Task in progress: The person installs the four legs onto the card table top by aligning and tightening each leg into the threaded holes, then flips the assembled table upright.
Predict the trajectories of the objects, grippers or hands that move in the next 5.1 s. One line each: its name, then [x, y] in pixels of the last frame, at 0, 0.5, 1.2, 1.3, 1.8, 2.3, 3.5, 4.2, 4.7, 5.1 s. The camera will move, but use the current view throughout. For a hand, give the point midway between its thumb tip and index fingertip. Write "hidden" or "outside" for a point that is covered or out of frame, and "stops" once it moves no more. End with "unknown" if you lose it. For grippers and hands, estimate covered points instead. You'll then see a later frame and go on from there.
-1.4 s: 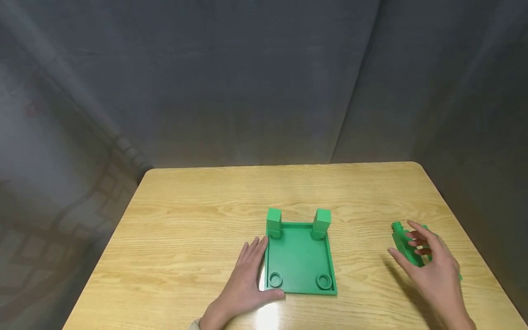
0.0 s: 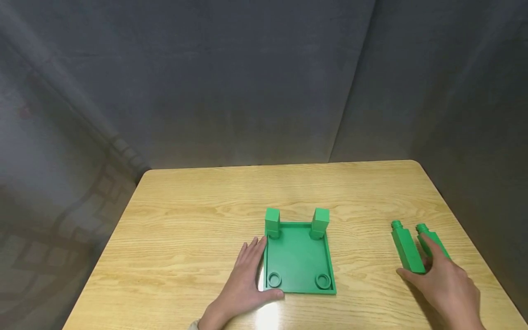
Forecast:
green table leg: [408, 248] [409, 248] [414, 239] [415, 241] [412, 245] [390, 248] [308, 262] [278, 270] [273, 273] [272, 274]
right hand: [419, 252] [423, 252] [442, 244] [441, 244] [437, 245] [411, 246] [311, 257] [279, 262] [270, 273] [274, 270]

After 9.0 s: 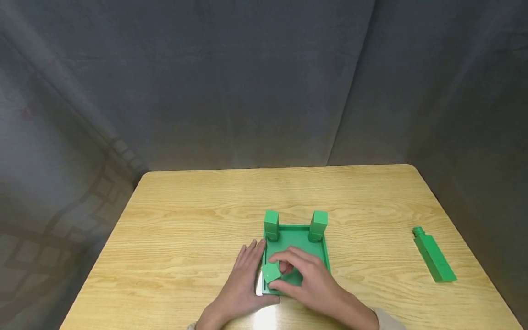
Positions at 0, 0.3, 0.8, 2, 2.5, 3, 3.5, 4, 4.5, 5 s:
right hand: [271, 278] [272, 277] [272, 274] [284, 266] [334, 260] [375, 250] [399, 245] [432, 242] [465, 244] [451, 252]

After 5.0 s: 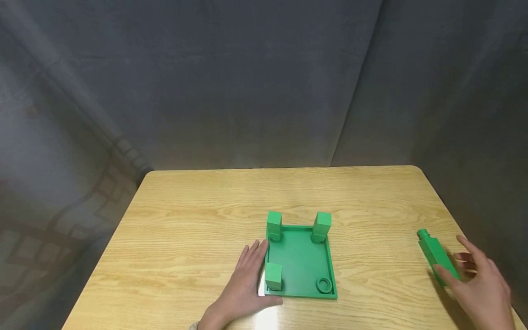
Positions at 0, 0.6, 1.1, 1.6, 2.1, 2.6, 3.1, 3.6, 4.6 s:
green table leg: [439, 257] [439, 257] [441, 257] [443, 249] [434, 246] [427, 250] [399, 257] [364, 268] [332, 280]
right hand: [457, 255] [459, 268] [467, 270] [476, 260] [465, 252] [455, 255] [417, 253] [379, 259] [339, 275]

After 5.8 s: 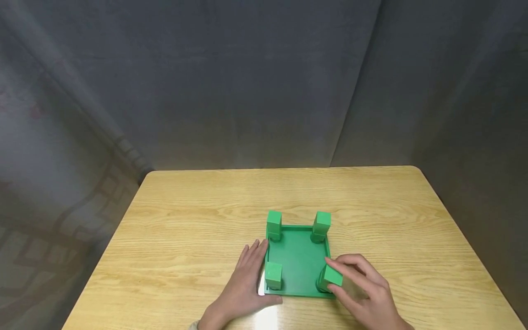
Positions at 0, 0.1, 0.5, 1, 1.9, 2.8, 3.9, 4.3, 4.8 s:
right hand: [333, 277] [333, 276] [339, 269] [344, 273] [339, 276] [339, 281] [337, 280] stops

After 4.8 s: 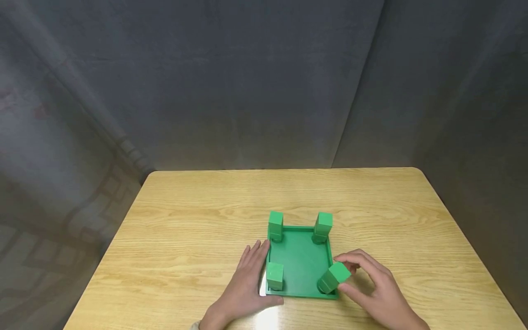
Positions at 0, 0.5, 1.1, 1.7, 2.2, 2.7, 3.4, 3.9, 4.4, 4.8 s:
right hand: [340, 277] [338, 276] [340, 279] [335, 280] [339, 280] [337, 274] [339, 283] [336, 281] [328, 277] [330, 277]

